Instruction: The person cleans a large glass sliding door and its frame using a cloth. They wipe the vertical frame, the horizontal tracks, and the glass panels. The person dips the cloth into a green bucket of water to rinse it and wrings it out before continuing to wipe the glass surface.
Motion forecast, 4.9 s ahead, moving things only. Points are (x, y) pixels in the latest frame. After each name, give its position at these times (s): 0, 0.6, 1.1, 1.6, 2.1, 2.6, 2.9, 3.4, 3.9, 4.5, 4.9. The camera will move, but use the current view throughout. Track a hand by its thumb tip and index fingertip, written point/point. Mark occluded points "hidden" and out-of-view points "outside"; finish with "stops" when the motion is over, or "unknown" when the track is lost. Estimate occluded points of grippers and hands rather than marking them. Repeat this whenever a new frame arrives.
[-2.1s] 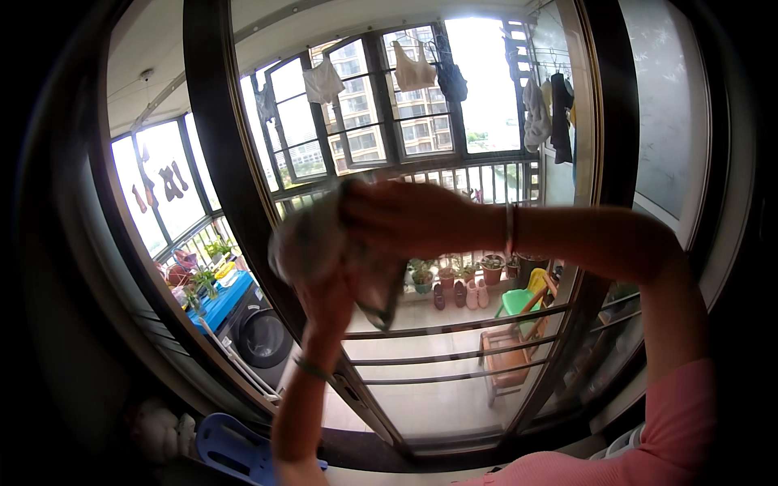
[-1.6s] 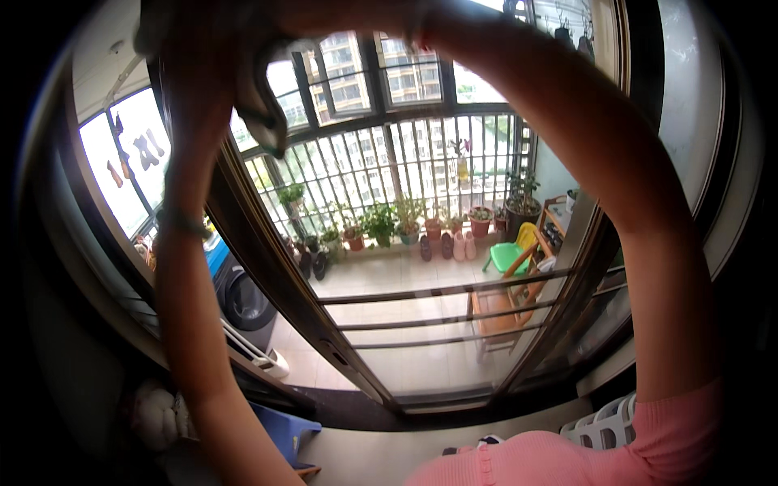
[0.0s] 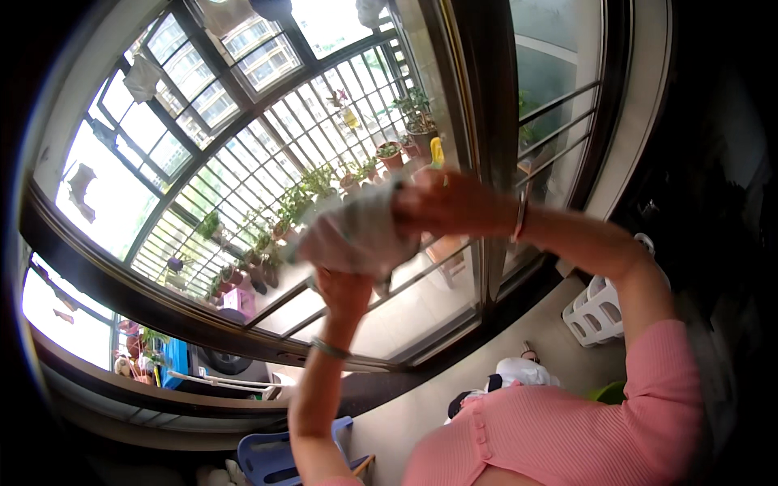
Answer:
white cloth with green trim: (353, 233) (397, 172) (518, 119) outside (517, 84) outside outside (531, 98) outside outside outside
dark-framed sliding glass door panel: (553, 97) (553, 97) (553, 97) (561, 14) (539, 43) (570, 53) (560, 49) (516, 42) (547, 27) (549, 18) (542, 18)
left hand: (373, 253)/(339, 223) (400, 196)/(374, 169) (517, 160)/(526, 139) (523, 21)/outside (537, 106)/(532, 81) outside outside (542, 123)/(542, 97) outside (512, 16)/outside (512, 27)/outside
right hand: (411, 216)/(393, 220) (457, 181)/(451, 164) (541, 151)/(544, 123) (518, 29)/outside (527, 118)/(527, 103) (526, 2)/outside outside (546, 126)/(543, 104) outside (533, 15)/outside (535, 21)/outside

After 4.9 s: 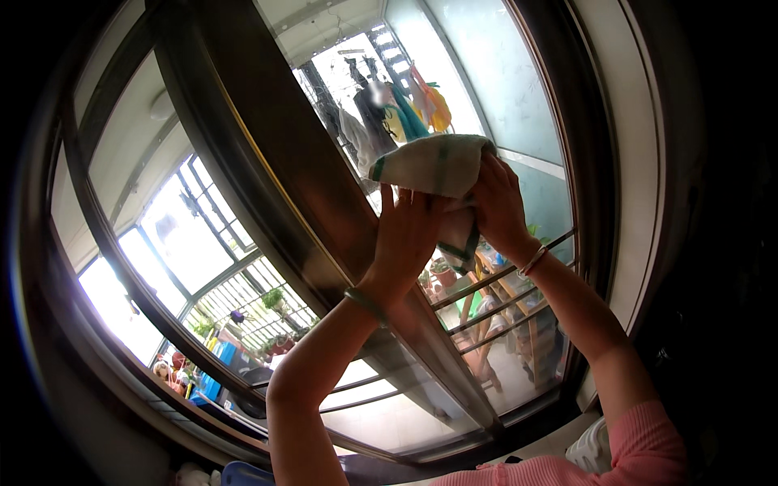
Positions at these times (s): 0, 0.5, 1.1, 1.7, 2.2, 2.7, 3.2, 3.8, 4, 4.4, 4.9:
white cloth with green trim: (438, 174) (439, 171) (432, 175) (443, 180) (458, 178) (444, 201) (444, 207) (348, 137) (305, 95) (352, 201) (295, 72)
dark-framed sliding glass door panel: (456, 200) (450, 207) (435, 213) (455, 237) (442, 222) (461, 233) (449, 227) (434, 190) stops
left hand: (438, 211)/(444, 174) (438, 220)/(453, 183) (415, 238)/(443, 196) (405, 244)/(431, 206) (408, 258)/(435, 220) (420, 264)/(440, 237) (439, 281)/(453, 259) (371, 179)/(354, 138) (274, 77)/(272, 32) (380, 245)/(364, 214) (300, 118)/(290, 80)
right hand: (470, 193)/(459, 167) (469, 190)/(460, 166) (468, 192)/(459, 169) (469, 183)/(460, 157) (482, 188)/(476, 167) (456, 216)/(449, 192) (450, 226)/(446, 198) (370, 159)/(351, 138) (290, 56)/(274, 35) (384, 221)/(364, 208) (320, 96)/(291, 79)

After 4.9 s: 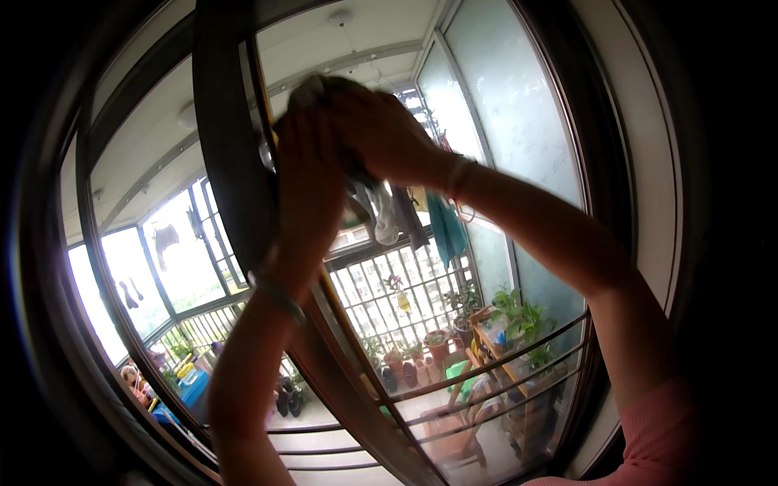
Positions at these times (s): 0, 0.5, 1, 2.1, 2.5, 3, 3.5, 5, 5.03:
white cloth with green trim: (326, 109) (334, 135) (385, 186) (439, 146) (431, 85) (490, 348) (511, 154) (489, 381) (481, 399)
left hand: (320, 160)/(319, 116) (325, 197)/(333, 151) (370, 236)/(388, 189) (407, 176)/(432, 135) (391, 84)/(417, 44) (469, 385)/(487, 363) (462, 122)/(492, 89) (459, 416)/(471, 397) (459, 431)/(471, 414)
right hand: (345, 141)/(320, 115) (355, 173)/(339, 149) (410, 213)/(396, 190) (457, 168)/(446, 145) (445, 70)/(441, 51) (493, 378)/(500, 355) (517, 127)/(509, 103) (490, 401)/(489, 380) (490, 417)/(488, 398)

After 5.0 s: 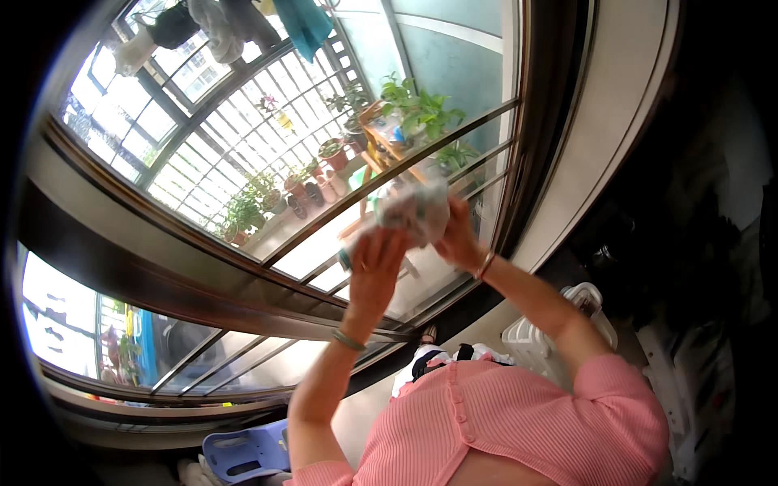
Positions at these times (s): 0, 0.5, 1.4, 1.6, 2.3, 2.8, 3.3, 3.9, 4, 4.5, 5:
white cloth with green trim: (407, 216) (328, 173) (333, 260) (281, 230) (81, 77) (168, 163) (121, 110) (378, 252) (346, 211) (339, 64) (456, 173)
left hand: (392, 259)/(400, 236) (337, 223)/(325, 195) (382, 273)/(352, 263) (342, 240)/(301, 236) (156, 80)/(93, 87) (286, 169)/(205, 177) (222, 12)/outside (391, 282)/(383, 264) (378, 248)/(362, 227) (376, 147)/(369, 103) (435, 219)/(450, 192)
right hand: (422, 236)/(415, 214) (360, 187)/(350, 181) (363, 264)/(353, 266) (307, 223)/(290, 224) (122, 65)/(104, 60) (216, 147)/(200, 132) unknown

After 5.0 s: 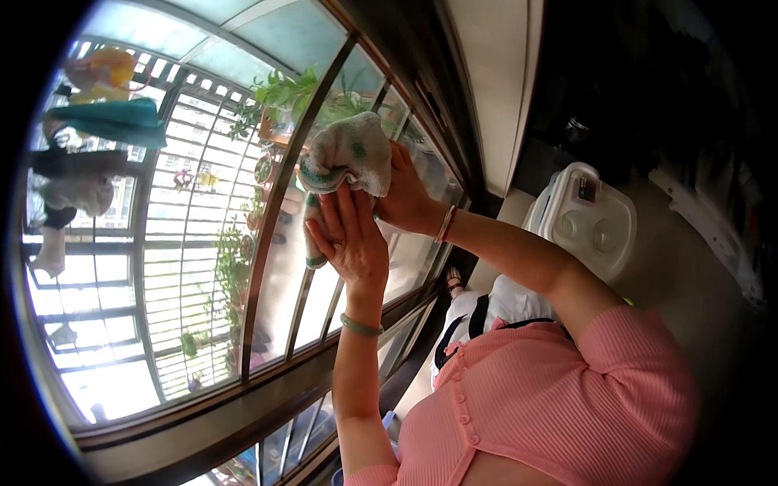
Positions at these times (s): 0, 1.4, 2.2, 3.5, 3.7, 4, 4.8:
white cloth with green trim: (346, 156) (424, 162) (427, 186) (476, 264) (536, 298) (566, 332) (604, 362)
left hand: (360, 215)/(352, 182) (427, 187)/(430, 165) (425, 203)/(424, 198) (495, 241)/(482, 240) (552, 280)/(545, 284) (582, 316)/(571, 320) (602, 347)/(598, 345)
right hand: (353, 194)/(343, 168) (412, 184)/(417, 171) (405, 201)/(412, 190) (497, 263)/(474, 269) (556, 305)/(537, 299) (585, 347)/(566, 334) (618, 368)/(611, 366)

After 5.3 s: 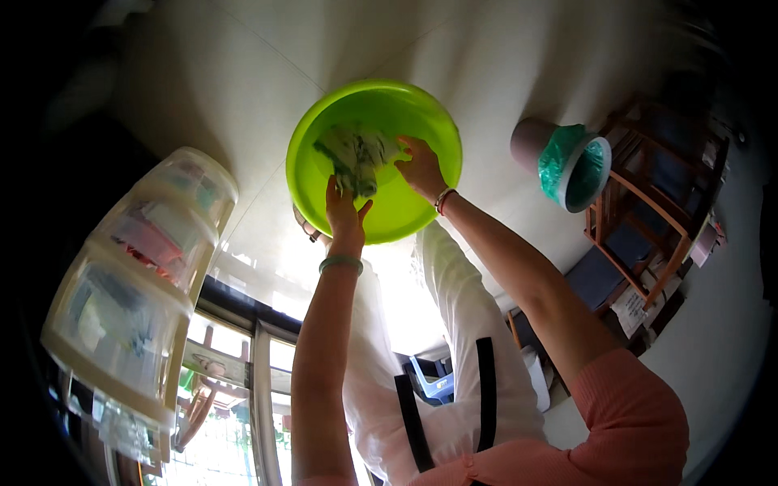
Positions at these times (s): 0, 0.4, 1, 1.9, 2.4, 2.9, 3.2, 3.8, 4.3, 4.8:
white cloth with green trim: (359, 156) (352, 144) (358, 151) (351, 153) (354, 168) (385, 178) (379, 175) (374, 176) (382, 173) (376, 179)
left hand: (347, 184)/(331, 172) (361, 153)/(339, 135) (343, 139)/(352, 135) (337, 147)/(326, 145) (340, 151)/(351, 148) (359, 164)/(389, 163) (407, 188)/(395, 184) (337, 163)/(368, 157) (387, 175)/(386, 164) (404, 205)/(410, 202)
right hand: (395, 161)/(398, 136) (367, 152)/(371, 120) (357, 166)/(350, 158) (365, 138)/(372, 137) (372, 195)/(354, 187) (395, 144)/(381, 142) (368, 166)/(367, 151) (388, 134)/(371, 134) (396, 148)/(374, 152) (358, 157)/(362, 169)

